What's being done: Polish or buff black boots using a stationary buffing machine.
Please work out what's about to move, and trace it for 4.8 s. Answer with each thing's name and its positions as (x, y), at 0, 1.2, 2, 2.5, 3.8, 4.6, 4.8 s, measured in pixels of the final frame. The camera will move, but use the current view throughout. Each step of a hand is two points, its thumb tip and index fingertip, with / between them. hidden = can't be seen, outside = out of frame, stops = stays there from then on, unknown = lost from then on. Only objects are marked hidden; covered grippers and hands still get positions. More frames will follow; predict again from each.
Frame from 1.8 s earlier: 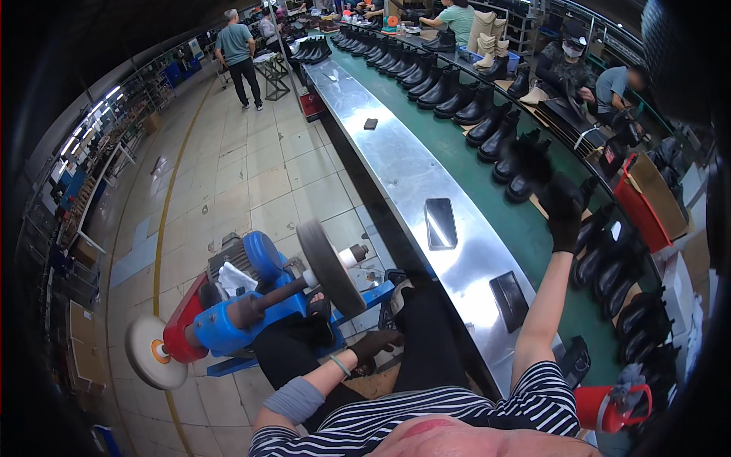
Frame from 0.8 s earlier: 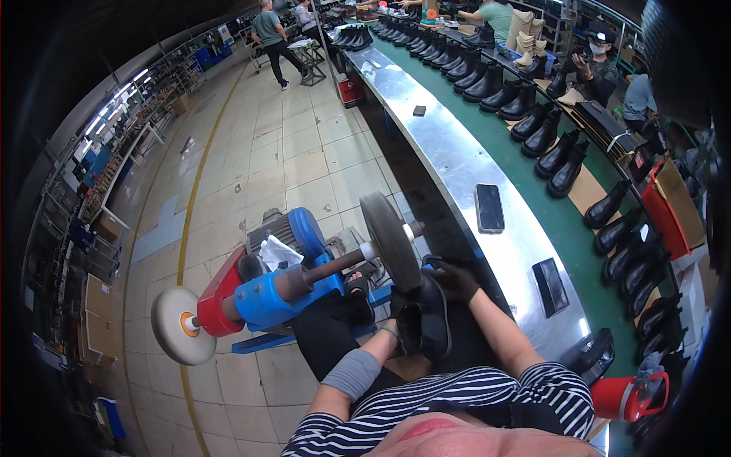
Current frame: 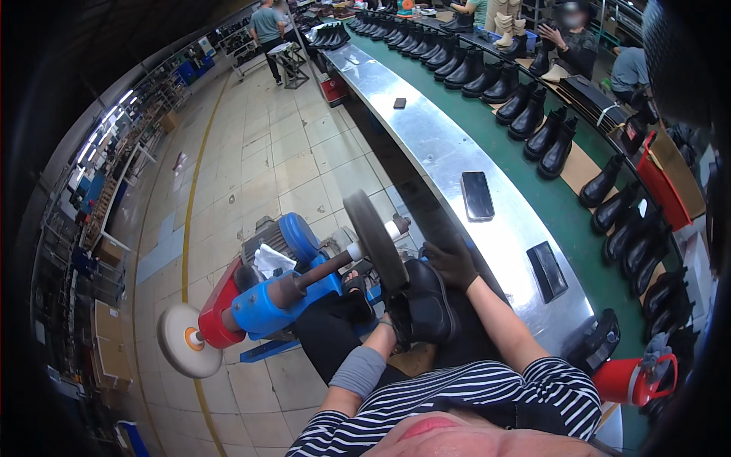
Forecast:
black ankle boot: (423, 303) (411, 311) (415, 299) (424, 321) (416, 306) (409, 308) (410, 308)
left hand: (397, 269)/(404, 264) (388, 259)/(403, 254) (383, 273)/(391, 263) (390, 281)/(395, 270) (398, 300)/(413, 296) (387, 292)/(395, 288) (386, 292)/(393, 287)
right hand: (428, 276)/(422, 252) (402, 257)/(389, 264) (430, 296)/(418, 296) (438, 343)/(421, 299) (430, 285)/(423, 279) (412, 257)/(403, 267) (406, 250)/(394, 259)

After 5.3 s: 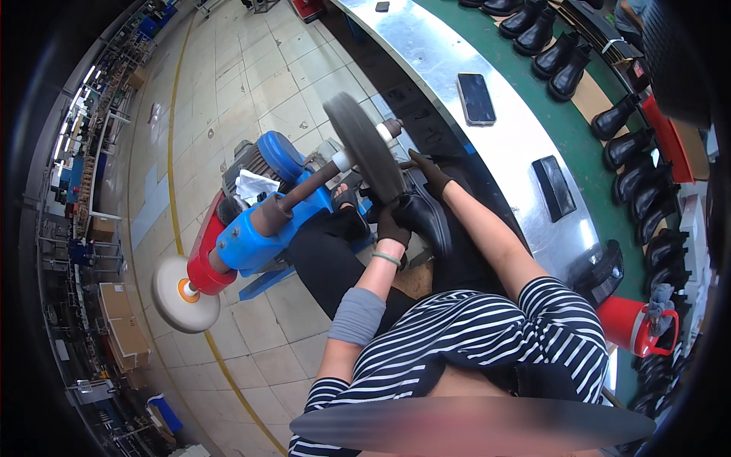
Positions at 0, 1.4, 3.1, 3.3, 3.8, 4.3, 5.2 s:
black ankle boot: (423, 217) (430, 207) (457, 202) (537, 141) (619, 102) stops
black polishing wax block: (554, 189) (554, 189) (554, 189) (554, 189) (554, 189) (570, 184) (417, 181)
left hand: (395, 202)/(401, 195) (398, 196)/(412, 190) (391, 189)/(418, 174) (432, 191)/(461, 159) (308, 338)/(520, 273) (144, 412)/outside (420, 248)/(399, 225)
right hand: (411, 152)/(401, 169) (439, 233)/(431, 213) (477, 211)/(497, 180) (521, 192)/(526, 157) (593, 122)/(584, 122) (563, 184)/(579, 169) (410, 198)/(423, 174)

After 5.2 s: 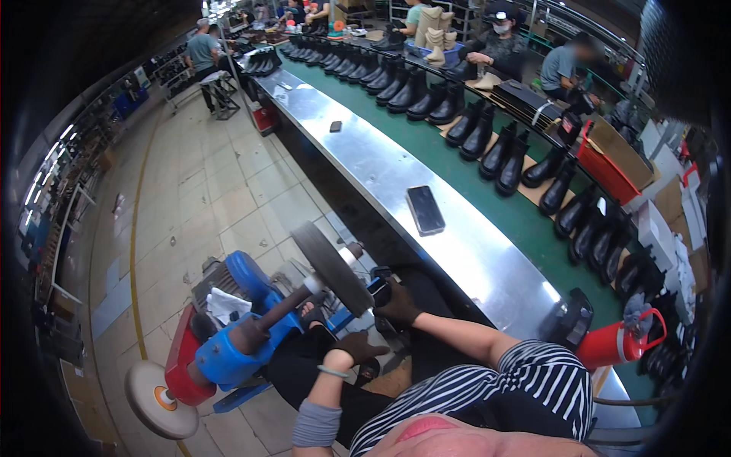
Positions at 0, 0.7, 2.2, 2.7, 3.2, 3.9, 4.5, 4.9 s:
black ankle boot: (512, 165) (512, 165) (512, 165) (512, 165) (512, 165) (512, 165) (512, 165) (528, 165)
black polishing wax block: (379, 292) (375, 309) (375, 305) (374, 306) (377, 305) (438, 251) (509, 272) (509, 272)
left hand: (392, 350)/(368, 333) (396, 331)/(399, 328) (396, 318)/(395, 308) (393, 316)/(394, 312) (392, 315)/(393, 308) (403, 313)/(402, 296) (402, 320)/(400, 316) (398, 320)/(395, 318)
right hand: (375, 308)/(383, 285) (369, 327)/(377, 301) (367, 321)/(379, 295) (367, 320)/(380, 297) (368, 321)/(380, 296) (426, 266)/(437, 249) (512, 193)/(508, 193) (504, 184)/(509, 176)

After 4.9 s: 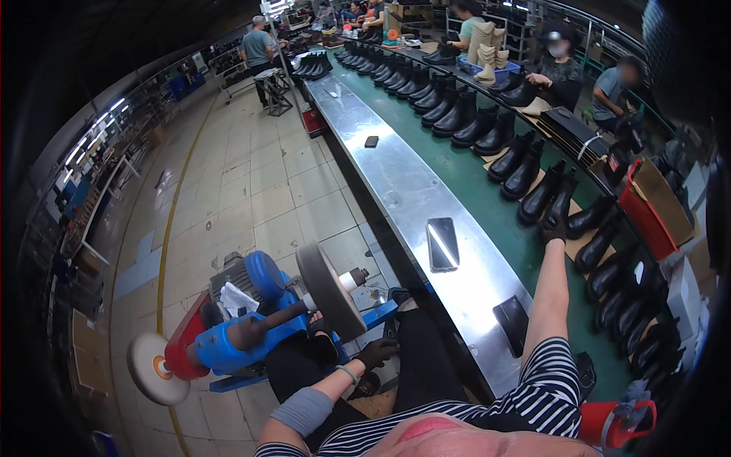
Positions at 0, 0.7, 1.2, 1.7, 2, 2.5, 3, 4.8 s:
black ankle boot: (559, 206) (416, 350) (381, 348) (381, 346) (387, 351) (371, 351) (393, 344) (396, 358)
left hand: (393, 350)/(393, 346) (399, 335)/(406, 332) (353, 321)/(361, 315) (366, 333)/(381, 330) (361, 328)/(375, 321) (347, 320)/(359, 312) (363, 325)/(372, 327) (341, 333)/(361, 334)
right hand: (533, 222)/(540, 214) (424, 301)/(424, 297) (363, 301)/(354, 304) (373, 296)/(356, 297) (388, 301)/(368, 311) (361, 302)/(346, 304) (404, 373)/(406, 352) (438, 368)/(438, 334)

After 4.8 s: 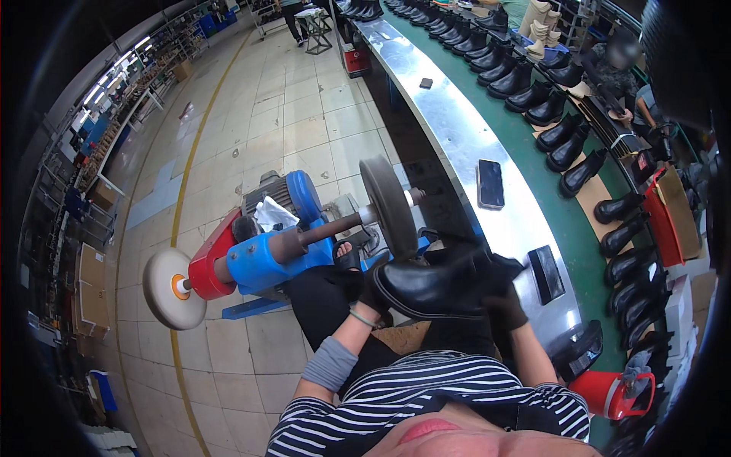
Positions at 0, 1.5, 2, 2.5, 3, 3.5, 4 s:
black ankle boot: (445, 286) (406, 291) (424, 286) (448, 282) (413, 276) (428, 266) (388, 266)
left hand: (388, 258)/(408, 260) (381, 285)/(386, 282) (415, 289)/(415, 279) (408, 278)/(413, 275) (404, 256)/(419, 253) (400, 254)/(408, 247) (382, 261)/(379, 251)
right hand: (482, 302)/(482, 270) (400, 232)/(390, 232) (430, 246)/(422, 236) (440, 263)/(449, 226) (421, 291)/(419, 260) (446, 272)/(438, 250) (415, 272)/(405, 250)

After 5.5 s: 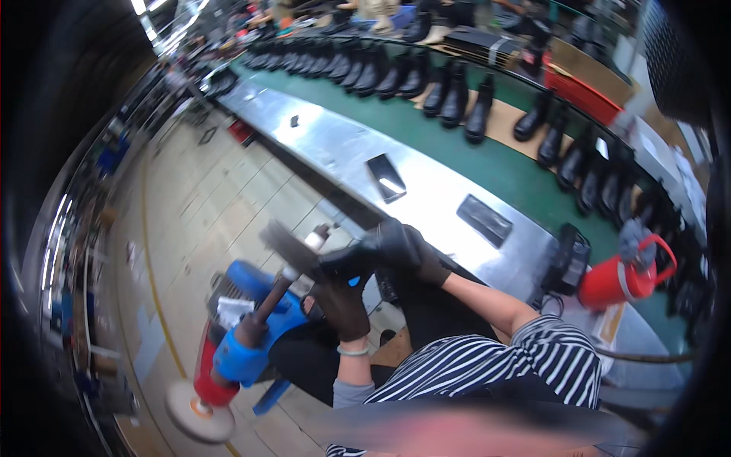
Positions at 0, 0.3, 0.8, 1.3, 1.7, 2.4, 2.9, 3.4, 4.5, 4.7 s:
black ankle boot: (371, 251) (472, 127) (509, 118) stops
black ankle boot: (480, 111) (480, 111) (480, 111) (505, 112) (474, 99) (370, 308) (381, 297) (380, 303) (382, 297) (380, 277)
left hand: (324, 286)/(332, 260) (373, 272)/(374, 249) (380, 282)/(386, 277) (384, 287)/(390, 284) (382, 294)/(390, 293) (337, 286)/(346, 278) (351, 284)/(362, 274) (342, 293)/(352, 281) (360, 284)/(366, 280) (361, 273)/(358, 268)
right hand: (401, 263)/(405, 227) (472, 173)/(450, 161) (495, 154)/(483, 156) (484, 126)/(484, 120) (496, 130)/(491, 122) (345, 270)/(339, 277) (364, 247)/(352, 264) (360, 250)/(349, 269) (399, 327)/(381, 282) (395, 291)/(385, 284)

